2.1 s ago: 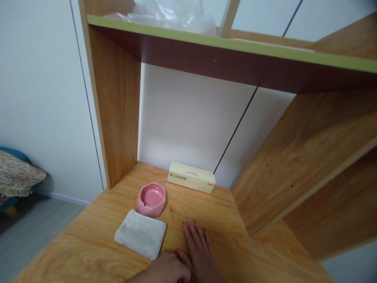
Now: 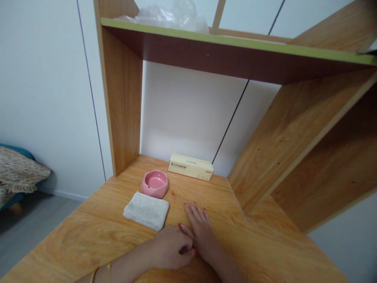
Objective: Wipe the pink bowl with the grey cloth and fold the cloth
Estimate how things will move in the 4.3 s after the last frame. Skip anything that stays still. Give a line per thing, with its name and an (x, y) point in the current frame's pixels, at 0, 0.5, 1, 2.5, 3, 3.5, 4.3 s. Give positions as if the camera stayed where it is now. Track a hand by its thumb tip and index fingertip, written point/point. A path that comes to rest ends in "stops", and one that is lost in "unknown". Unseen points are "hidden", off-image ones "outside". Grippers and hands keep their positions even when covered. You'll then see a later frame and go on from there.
pink bowl: (155, 184) (155, 184) (155, 184) (156, 184) (161, 188) (174, 200) (180, 207)
grey cloth: (146, 211) (146, 211) (146, 211) (186, 221) (202, 216) (185, 225) (192, 215)
left hand: (191, 252)/(183, 259) (192, 248)/(182, 254) (190, 254)/(183, 260) (150, 179)/(147, 174) (157, 188)/(154, 182) (170, 195)/(168, 190) (179, 212)/(182, 190)
right hand: (181, 224)/(184, 207) (182, 221)/(184, 206) (182, 221)/(184, 206) (200, 223)/(194, 216) (213, 198)/(211, 201) (183, 202)/(182, 203) (189, 208)/(201, 191)

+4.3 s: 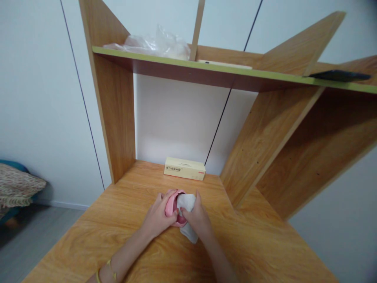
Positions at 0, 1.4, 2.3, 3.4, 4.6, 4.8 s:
left hand: (175, 213)/(177, 192) (181, 215)/(171, 190) (176, 219)/(173, 195) (178, 222)/(176, 195) (176, 220)/(172, 196) (175, 217)/(173, 195)
right hand: (184, 208)/(195, 192) (194, 208)/(201, 194) unknown

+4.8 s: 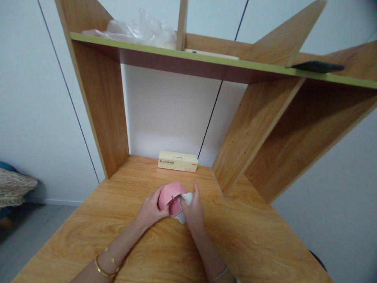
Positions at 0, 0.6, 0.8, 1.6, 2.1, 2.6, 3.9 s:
pink bowl: (172, 199) (173, 198) (176, 194) (174, 202) (174, 201) (175, 203) (159, 186)
left hand: (168, 206)/(166, 187) (170, 203)/(165, 180) (173, 207)/(166, 183) (170, 209)/(170, 187) (170, 207)/(169, 186) (173, 209)/(171, 187) (154, 186)/(155, 188)

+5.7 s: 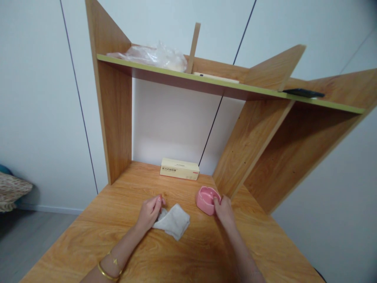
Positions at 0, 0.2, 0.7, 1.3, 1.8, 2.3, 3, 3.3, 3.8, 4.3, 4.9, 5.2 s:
grey cloth: (173, 221) (173, 221) (173, 222) (182, 221) (189, 218) (201, 220) (211, 222) (204, 229) (199, 234) (199, 237) (193, 235) (196, 232)
left hand: (161, 198)/(164, 208) (161, 197)/(164, 208) (164, 197)/(165, 209) (163, 219)/(176, 205) (184, 221)/(183, 223) (181, 227)/(183, 209) (175, 230)/(178, 224) (169, 221)/(173, 220) (168, 219)/(171, 216) (165, 221)/(170, 216) (174, 233)/(183, 227) (182, 242)/(197, 240)
right hand: (214, 197)/(216, 194) (190, 214)/(184, 206) (188, 223)/(176, 211) (187, 241)/(176, 233) (179, 236)/(183, 217) (220, 215)/(220, 210) (247, 220)/(245, 215) (241, 230)/(239, 230) (233, 238)/(236, 231) (233, 239)/(236, 232) (209, 220)/(211, 209) (208, 213)/(210, 201)

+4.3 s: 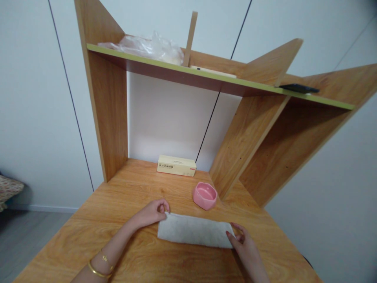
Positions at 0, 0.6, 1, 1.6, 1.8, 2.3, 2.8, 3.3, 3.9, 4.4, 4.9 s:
grey cloth: (196, 231) (191, 229) (193, 227) (196, 226) (191, 230) (182, 224) (177, 225) (195, 223) (197, 226) (207, 222) (208, 222)
left hand: (162, 216)/(168, 212) (171, 228)/(180, 222) (179, 236)/(194, 234) (190, 254)/(199, 246) (180, 230)/(186, 229) (159, 197)/(162, 201) (166, 208)/(168, 212) (180, 233)/(183, 223) (181, 241)/(186, 237) (181, 220)/(181, 221) (170, 202)/(173, 196)
right hand: (229, 232)/(231, 225) (206, 214)/(208, 204) (205, 208)/(207, 196) (220, 215)/(221, 206) (199, 209)/(198, 199) (160, 223)/(162, 210) (194, 222)/(195, 214) (208, 221)/(210, 213) (210, 222)/(214, 214) (221, 214)/(223, 206) (160, 219)/(154, 203)

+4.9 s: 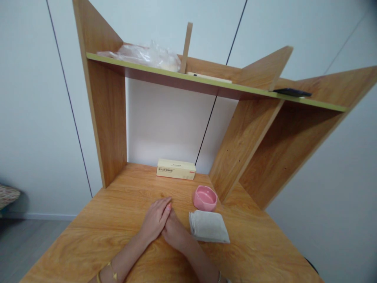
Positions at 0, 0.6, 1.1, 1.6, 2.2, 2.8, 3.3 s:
left hand: (170, 207)/(173, 200) (173, 214)/(177, 209) (171, 214)/(176, 209) (172, 215)/(177, 209) (161, 204)/(166, 198) (157, 210)/(165, 202) (158, 211)/(166, 202)

